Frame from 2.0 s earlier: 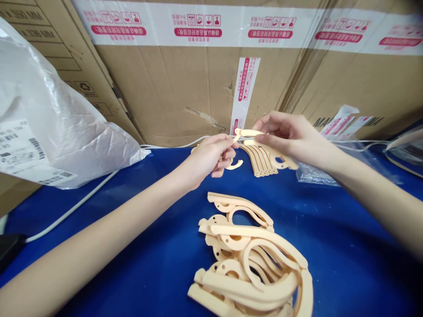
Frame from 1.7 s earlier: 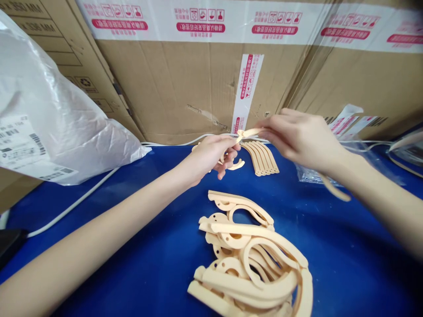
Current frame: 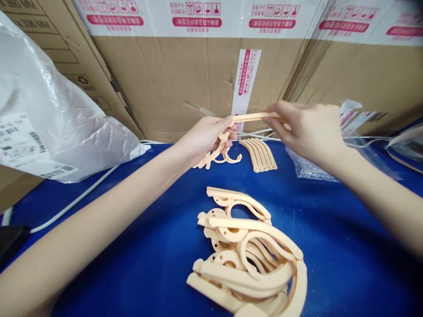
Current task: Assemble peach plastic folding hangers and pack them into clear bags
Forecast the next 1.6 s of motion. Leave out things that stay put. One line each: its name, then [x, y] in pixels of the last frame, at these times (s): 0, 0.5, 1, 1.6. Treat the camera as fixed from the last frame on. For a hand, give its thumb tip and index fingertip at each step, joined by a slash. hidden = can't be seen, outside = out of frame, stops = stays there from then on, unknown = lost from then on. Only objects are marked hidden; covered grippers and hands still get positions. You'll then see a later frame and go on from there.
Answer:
peach plastic hanger arm: [259, 116] [253, 137] [281, 130] [278, 155]
peach hanger end extension: [217, 148] [230, 123] [194, 150] hidden
left hand: [233, 119]/[237, 132] [232, 114]/[232, 130] [197, 137]/[193, 143] [211, 158]/[212, 147]
right hand: [266, 120]/[269, 119] [254, 133]/[251, 140] [280, 135]/[284, 135] [277, 155]/[276, 157]

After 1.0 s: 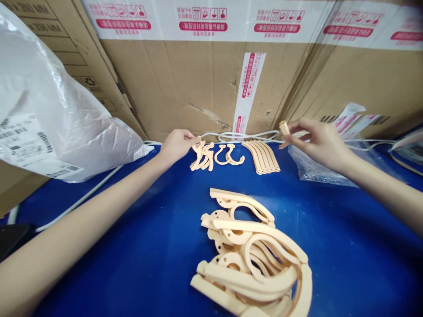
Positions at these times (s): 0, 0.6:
peach plastic hanger arm: [285, 132] [281, 157]
left hand: [200, 139]/[196, 145] [215, 160]/[216, 148]
right hand: [284, 138]/[288, 137] [281, 158]/[280, 159]

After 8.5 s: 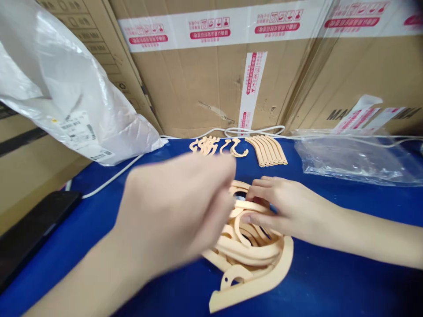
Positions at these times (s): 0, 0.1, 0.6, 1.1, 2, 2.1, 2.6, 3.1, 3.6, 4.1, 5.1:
peach plastic hanger arm: [250, 205] [239, 197] [265, 134] [256, 117] [266, 101] [267, 99] [258, 122] [257, 132] [280, 134] [283, 149] [277, 152]
peach hanger end extension: hidden hidden [249, 136] [234, 145] [200, 147] hidden hidden hidden hidden hidden hidden
peach plastic hanger arm: [263, 282] [259, 275] [307, 214] [296, 186] [223, 147] [217, 144] [220, 143] [213, 137] [228, 147] [227, 147] [243, 155]
peach plastic hanger hook: [238, 225] [236, 219] [259, 173] [264, 156] [248, 139] [246, 137] [242, 142] [229, 142] hidden hidden hidden
peach hanger end extension: hidden hidden hidden hidden hidden [221, 157] [222, 159] [211, 153] hidden hidden hidden
right hand: [242, 211]/[254, 209] [235, 207]/[256, 208] [260, 133]/[265, 148] [254, 117]/[254, 114] unknown

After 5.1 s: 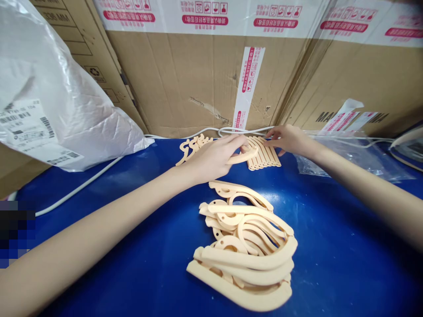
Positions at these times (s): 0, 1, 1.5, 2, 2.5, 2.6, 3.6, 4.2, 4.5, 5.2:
peach plastic hanger arm: [243, 157] [256, 163] [262, 149] [251, 136] [264, 111] [258, 121] [268, 101] [251, 120] [265, 123] [267, 148]
peach plastic hanger hook: hidden hidden hidden [233, 135] [233, 138] [240, 142] [221, 152] stops
peach hanger end extension: hidden hidden hidden [240, 155] [322, 175] [309, 169] [210, 121] [224, 141] [219, 116] [190, 142]
left hand: [228, 158]/[243, 154] [250, 167]/[255, 163] [267, 152]/[258, 149] [245, 115]/[246, 125] [239, 111]/[231, 133] [239, 115]/[234, 135] [224, 101]/[234, 140] [234, 113]/[238, 128] [219, 111]/[218, 126] [204, 138]/[198, 131]
right hand: [261, 145]/[263, 140] [267, 155]/[268, 138] [265, 139]/[267, 137] [250, 117]/[252, 124] [261, 118]/[259, 121] [261, 127]/[260, 130] [285, 102]/[302, 91] [246, 123]/[251, 125] [251, 108]/[248, 122] [259, 147]/[258, 150]

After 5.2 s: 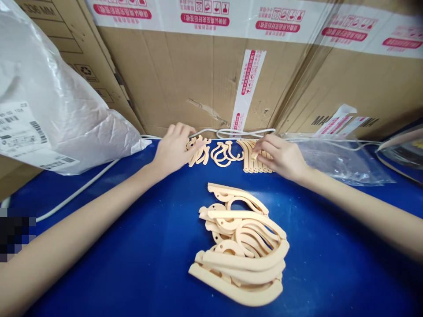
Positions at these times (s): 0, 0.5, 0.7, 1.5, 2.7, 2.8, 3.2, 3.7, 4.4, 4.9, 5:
peach hanger end extension: [190, 145] [186, 144] [184, 146] [177, 155] hidden hidden hidden hidden hidden hidden hidden
peach plastic hanger arm: hidden hidden hidden hidden [249, 138] [246, 117] [272, 113] [276, 100] [250, 141] [262, 148] [263, 148]
peach hanger end extension: hidden hidden hidden hidden [245, 163] [206, 160] [194, 126] [177, 157] hidden hidden hidden
peach plastic hanger arm: hidden hidden hidden hidden [254, 221] [289, 198] [276, 172] [225, 154] [211, 142] [227, 142] [229, 141]
peach plastic hanger hook: hidden hidden hidden hidden [237, 184] [260, 177] [362, 134] [278, 140] [227, 148] [235, 141] [237, 141]
left hand: [204, 142]/[198, 133] [207, 156]/[212, 146] [208, 157]/[213, 143] [227, 162]/[230, 156] [232, 135]/[222, 151] [223, 119]/[215, 138] [197, 118]/[196, 129] [207, 112]/[218, 144] [231, 153]/[234, 152] [242, 147]/[243, 143] [244, 147]/[246, 143]
right hand: [258, 153]/[256, 155] [255, 156]/[250, 157] [255, 158]/[247, 157] [256, 159]/[247, 160] [245, 144]/[254, 152] [250, 126]/[256, 134] [265, 104]/[257, 118] [281, 100]/[287, 94] [247, 135]/[246, 143] [257, 140]/[257, 141] [256, 139]/[257, 141]

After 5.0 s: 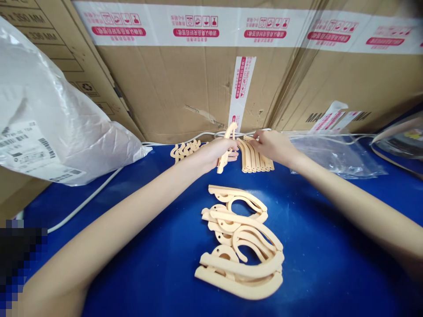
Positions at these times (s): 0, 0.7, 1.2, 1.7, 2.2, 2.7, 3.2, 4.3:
peach plastic hanger arm: [226, 144] [234, 148] [236, 148] [239, 143] [258, 137] [265, 117] [265, 122] [252, 109]
peach plastic hanger hook: [233, 144] hidden hidden hidden [221, 132] [228, 141] [233, 143] [218, 154]
peach hanger end extension: hidden hidden hidden hidden [258, 160] [269, 162] [326, 189] [209, 138]
left hand: [240, 149]/[241, 145] [247, 153]/[250, 146] [251, 152]/[256, 146] [248, 112]/[248, 137] [228, 109]/[226, 130] [234, 121]/[226, 141] [235, 119]/[225, 142] [222, 118]/[227, 125]
right hand: [252, 140]/[253, 142] [250, 142]/[248, 138] [249, 141]/[247, 140] [235, 124]/[237, 142] [246, 119]/[243, 120] [252, 116]/[246, 115] [256, 124]/[251, 125] [269, 111]/[266, 110]

